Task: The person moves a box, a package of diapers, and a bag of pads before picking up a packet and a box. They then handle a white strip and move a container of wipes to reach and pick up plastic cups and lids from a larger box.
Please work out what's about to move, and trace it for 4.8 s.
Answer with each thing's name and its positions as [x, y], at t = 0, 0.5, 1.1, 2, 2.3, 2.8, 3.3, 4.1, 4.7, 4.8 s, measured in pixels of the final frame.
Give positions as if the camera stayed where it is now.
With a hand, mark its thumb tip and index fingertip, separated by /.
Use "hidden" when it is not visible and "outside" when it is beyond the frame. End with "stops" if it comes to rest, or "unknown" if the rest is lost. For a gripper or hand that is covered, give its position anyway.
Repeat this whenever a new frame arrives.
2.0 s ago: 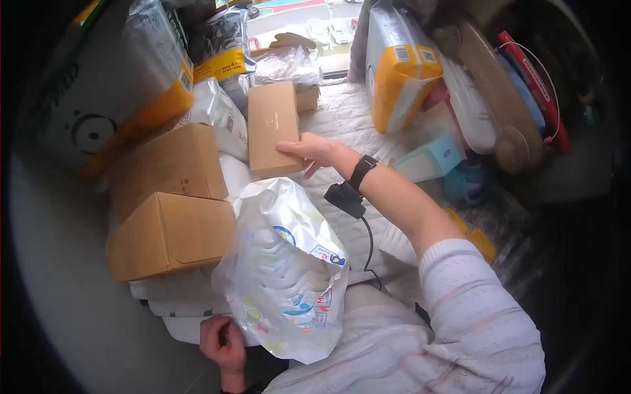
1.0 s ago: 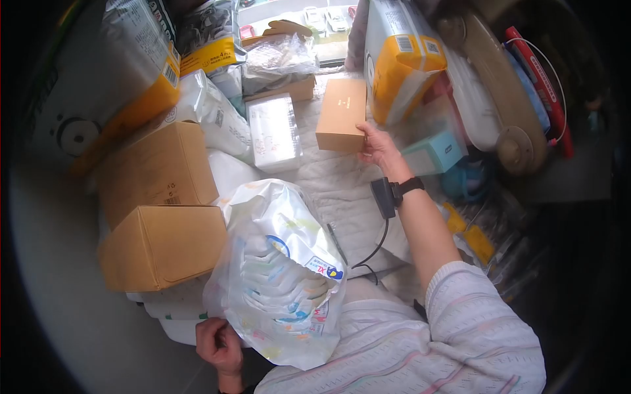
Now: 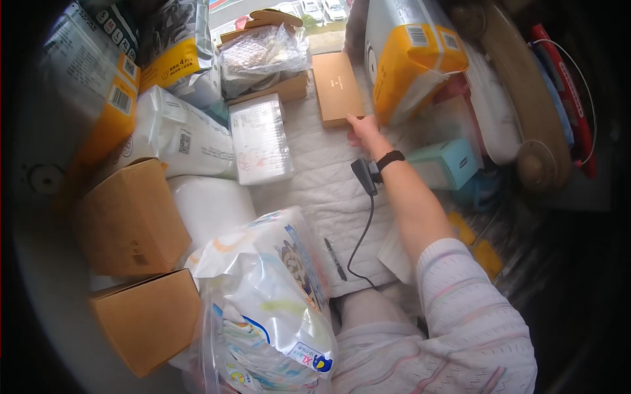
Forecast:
silver and yellow Hip Pad bag: [409, 57] [414, 41] [416, 51] [367, 168] [392, 183] [386, 187] [401, 187] outside [492, 383] [498, 376]
left hand: [224, 365]/[211, 358] [215, 363]/[210, 357] [216, 368]/[213, 361] [224, 375]/[221, 374] [222, 373]/[220, 374] [224, 373]/[222, 372] [224, 376]/[224, 375] [231, 383]/[235, 385] [227, 369]/[228, 367] [241, 385]/[244, 383]
right hand: [348, 114]/[354, 117] [357, 91]/[365, 69] [395, 49]/[401, 13] [300, 198]/[294, 174] [340, 241]/[337, 226] [416, 142]/[426, 156] [414, 154]/[412, 162] outside [523, 391]/[517, 392] [525, 383]/[521, 384]

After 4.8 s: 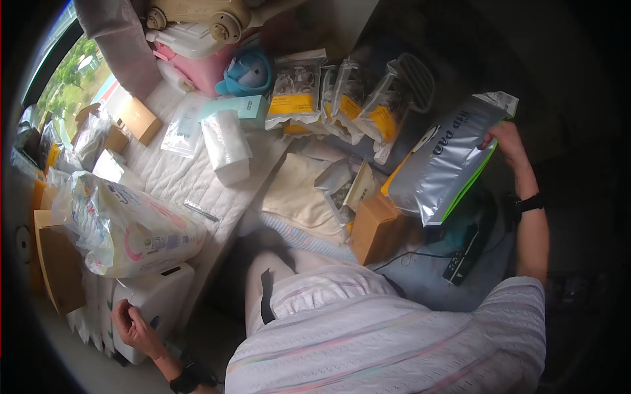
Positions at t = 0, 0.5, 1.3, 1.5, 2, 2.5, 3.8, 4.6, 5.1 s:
silver and yellow Hip Pad bag: [446, 161] [429, 164] [396, 170] stops
flat white and pale blue packet: [184, 128] [184, 128] [184, 128] [181, 120] [186, 66] [253, 85] [139, 72] [131, 54] [137, 10]
left hand: [128, 308]/[127, 302] [217, 204]/[218, 196] [183, 146]/[183, 153] [179, 128]/[180, 132] [188, 102]/[184, 89] [247, 150]/[242, 113] [141, 94]/[143, 92] [118, 61]/[119, 61] [124, 22]/[127, 19]
right hand: [490, 130]/[486, 137] [464, 119]/[462, 125] [413, 84]/[411, 75] [385, 92]/[381, 85] [281, 71]/[275, 82] [268, 91]/[261, 84] [185, 56]/[181, 42] stops

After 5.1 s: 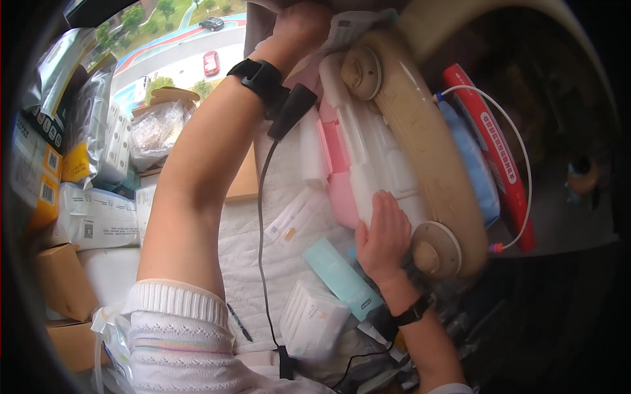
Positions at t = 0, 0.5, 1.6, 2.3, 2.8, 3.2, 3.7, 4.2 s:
flat white and pale blue packet: [353, 28] [341, 41] hidden hidden hidden hidden hidden hidden
translucent white plastic bag: [312, 150] [312, 150] [312, 150] [312, 150] [312, 150] [312, 150] [312, 150] [299, 151]
bunch of long white paper sleeves: [295, 216] [295, 216] [295, 216] [302, 212] [305, 208] [306, 202] [303, 210] [303, 210]
left hand: [316, 24]/[324, 20] [323, 43]/[328, 29] [291, 171]/[292, 165] [287, 224]/[280, 218] [293, 233]/[282, 214] [292, 223]/[289, 213] [310, 196]/[291, 181] [291, 166]/[290, 161]
right hand: [362, 223]/[378, 193] [365, 224]/[381, 194] [363, 221]/[378, 203] [363, 221]/[377, 197] [371, 224]/[379, 194] [375, 223]/[380, 192] [376, 222]/[377, 192] [370, 224]/[377, 192]

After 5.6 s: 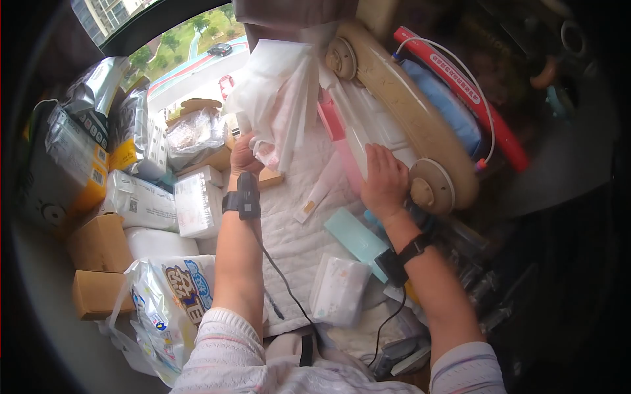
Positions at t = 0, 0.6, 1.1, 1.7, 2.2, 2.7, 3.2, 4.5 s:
translucent white plastic bag: [276, 98] [329, 6] outside [344, 4] [338, 1] hidden hidden hidden
bunch of long white paper sleeves: [321, 189] [321, 189] [321, 189] [321, 189] [321, 189] [321, 189] [325, 180] [304, 208]
left hand: [258, 129]/[266, 121] [315, 19]/[317, 10] outside outside [326, 2]/outside [303, 85]/[304, 79] [313, 210]/[307, 203] [291, 246]/[288, 248]

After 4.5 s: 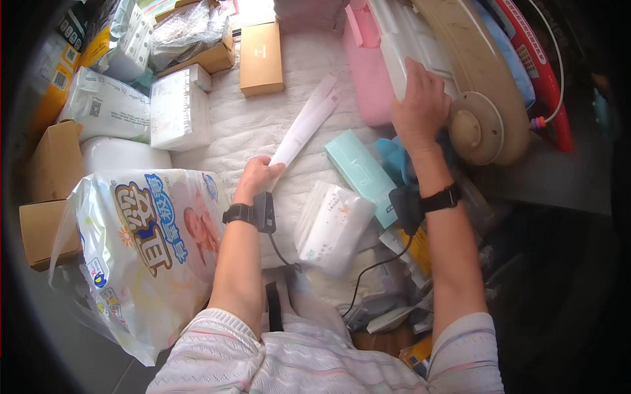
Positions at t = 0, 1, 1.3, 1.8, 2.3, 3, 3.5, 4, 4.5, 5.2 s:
bunch of long white paper sleeves: [305, 123] [382, 265] [383, 278] [389, 310] [367, 299] [448, 280] [478, 266] [478, 258] [527, 259] [529, 151]
left hand: [282, 166]/[277, 169] [329, 311]/[341, 299] [343, 323]/[353, 306] [380, 319]/[387, 296] [366, 236]/[373, 253] [468, 256]/[470, 252] [491, 294]/[490, 283] [494, 300]/[491, 289] [460, 101]/[465, 84] [429, 87]/[430, 70]
right hand: [403, 94]/[408, 60] [368, 293]/[348, 281] [365, 321]/[337, 304] [364, 336]/[356, 331] [367, 354]/[361, 344] [450, 341]/[429, 326] [466, 317]/[439, 302] [446, 329]/[428, 322] [519, 310]/[513, 308] [530, 157]/[528, 164]

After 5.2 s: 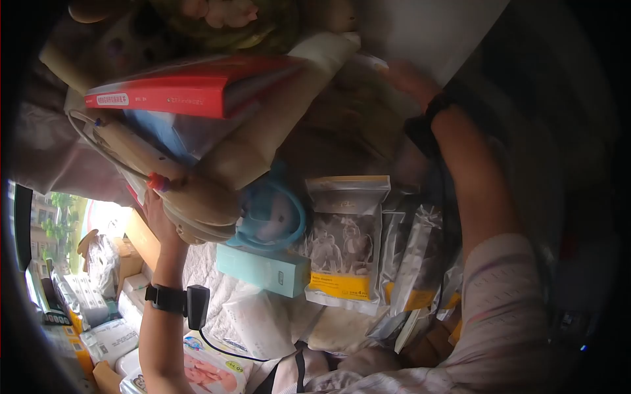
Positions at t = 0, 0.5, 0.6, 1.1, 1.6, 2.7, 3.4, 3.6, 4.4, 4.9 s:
small brown cardboard box: [142, 239] [142, 239] [142, 239] [142, 239] [142, 239] [133, 251] [131, 240] [135, 234] [121, 222] [118, 240]
left hand: [183, 194]/[172, 181] [185, 211]/[176, 203] [186, 212]/[178, 203] [186, 211]/[179, 205] [176, 192]/[175, 186] [160, 247]/[142, 251] [172, 228]/[152, 230] [177, 230]/[155, 221] [154, 217]/[147, 219] [153, 239]/[150, 240]
right hand: [376, 68]/[387, 73] [339, 49]/[342, 42] [340, 51]/[345, 44] [331, 55]/[333, 43] [351, 118]/[347, 110] [159, 226]/[144, 213] stops

